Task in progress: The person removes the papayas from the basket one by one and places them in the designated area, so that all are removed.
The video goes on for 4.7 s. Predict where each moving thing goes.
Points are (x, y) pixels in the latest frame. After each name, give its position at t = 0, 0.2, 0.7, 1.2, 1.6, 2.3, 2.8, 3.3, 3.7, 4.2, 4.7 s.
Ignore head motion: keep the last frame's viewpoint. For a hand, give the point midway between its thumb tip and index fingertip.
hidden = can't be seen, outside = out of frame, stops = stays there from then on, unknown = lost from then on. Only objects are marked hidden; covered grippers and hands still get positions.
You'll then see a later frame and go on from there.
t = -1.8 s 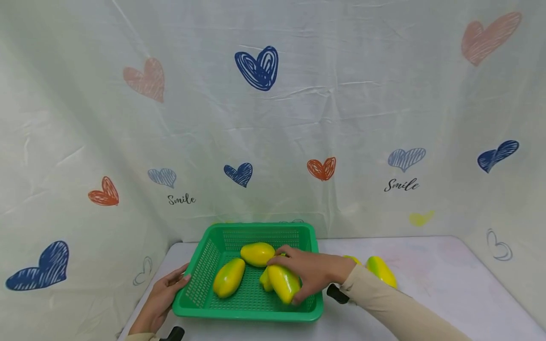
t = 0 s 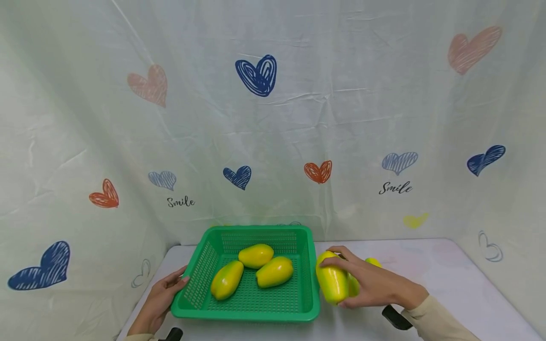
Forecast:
yellow-green papaya: (332, 278) (338, 281) (349, 292) (357, 309) (362, 319) (365, 328) (367, 329) (365, 329) (361, 328) (348, 330) (358, 328)
right hand: (329, 288) (335, 292) (344, 304) (351, 316) (352, 324) (355, 337) (356, 339) (355, 336) stops

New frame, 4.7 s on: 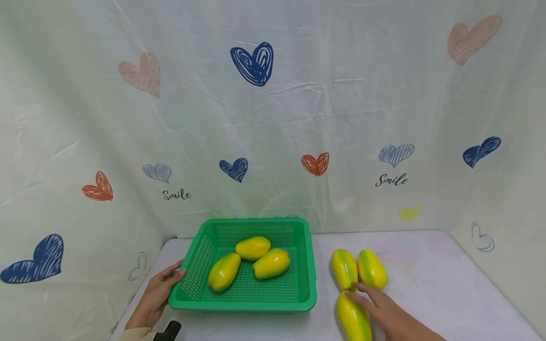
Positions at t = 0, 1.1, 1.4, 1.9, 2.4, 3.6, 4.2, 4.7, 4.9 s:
yellow-green papaya: (271, 264) (271, 264) (271, 264) (271, 264) (271, 264) (270, 265) (271, 275) (275, 276) (276, 278)
right hand: (349, 324) (306, 286) (295, 280) (284, 275) (277, 273) (263, 272) (268, 279) stops

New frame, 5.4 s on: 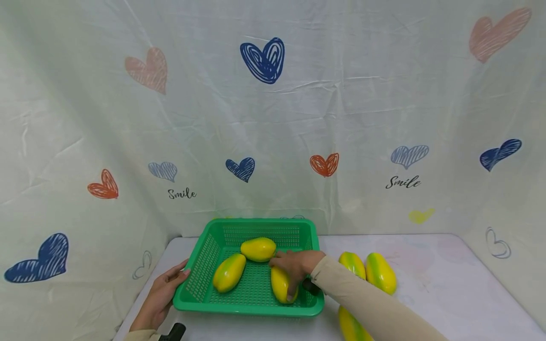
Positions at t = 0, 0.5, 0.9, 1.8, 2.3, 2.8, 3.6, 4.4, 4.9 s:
yellow-green papaya: (284, 283) (285, 286) (284, 275) (323, 272) (366, 286) (398, 310) (395, 326) (397, 326) (392, 322)
right hand: (275, 287) (275, 289) (276, 279) (315, 276) (359, 292) (390, 313) (388, 330) stops

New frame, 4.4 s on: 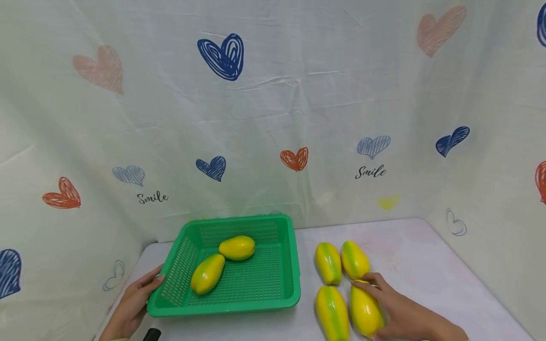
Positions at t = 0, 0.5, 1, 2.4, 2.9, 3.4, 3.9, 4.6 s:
yellow-green papaya: (367, 309) (361, 305) (354, 306) stops
yellow-green papaya: (237, 247) (237, 247) (237, 247) (237, 247) (237, 247) (236, 249) (244, 250) (253, 257)
right hand: (360, 313) (363, 311) (360, 283) (253, 251) (239, 255) (236, 257) (238, 256) (245, 262)

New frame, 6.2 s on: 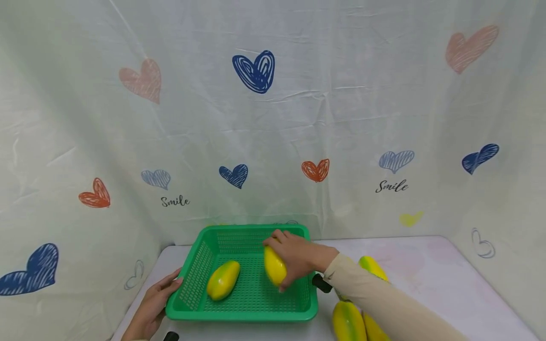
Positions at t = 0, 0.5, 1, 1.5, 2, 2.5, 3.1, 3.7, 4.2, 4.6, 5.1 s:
yellow-green papaya: (276, 265) (303, 265) (346, 270) (379, 273) (400, 277) (410, 283) (414, 286) (415, 287) (414, 287) (414, 288) (408, 282)
right hand: (267, 269) (294, 270) (336, 272) (372, 277) (389, 282) (399, 287) (404, 291) (404, 291) (404, 291) (406, 291) (401, 287)

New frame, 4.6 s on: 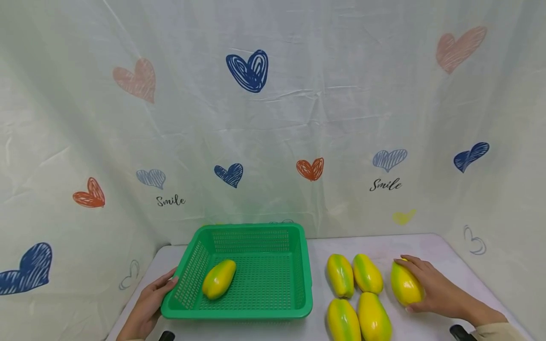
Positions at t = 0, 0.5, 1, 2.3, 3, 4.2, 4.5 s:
yellow-green papaya: (407, 284) (401, 279) (395, 273) (390, 269) (386, 264) stops
right hand: (399, 288) (394, 284) (389, 277) (388, 273) (381, 263) (327, 265) (310, 268)

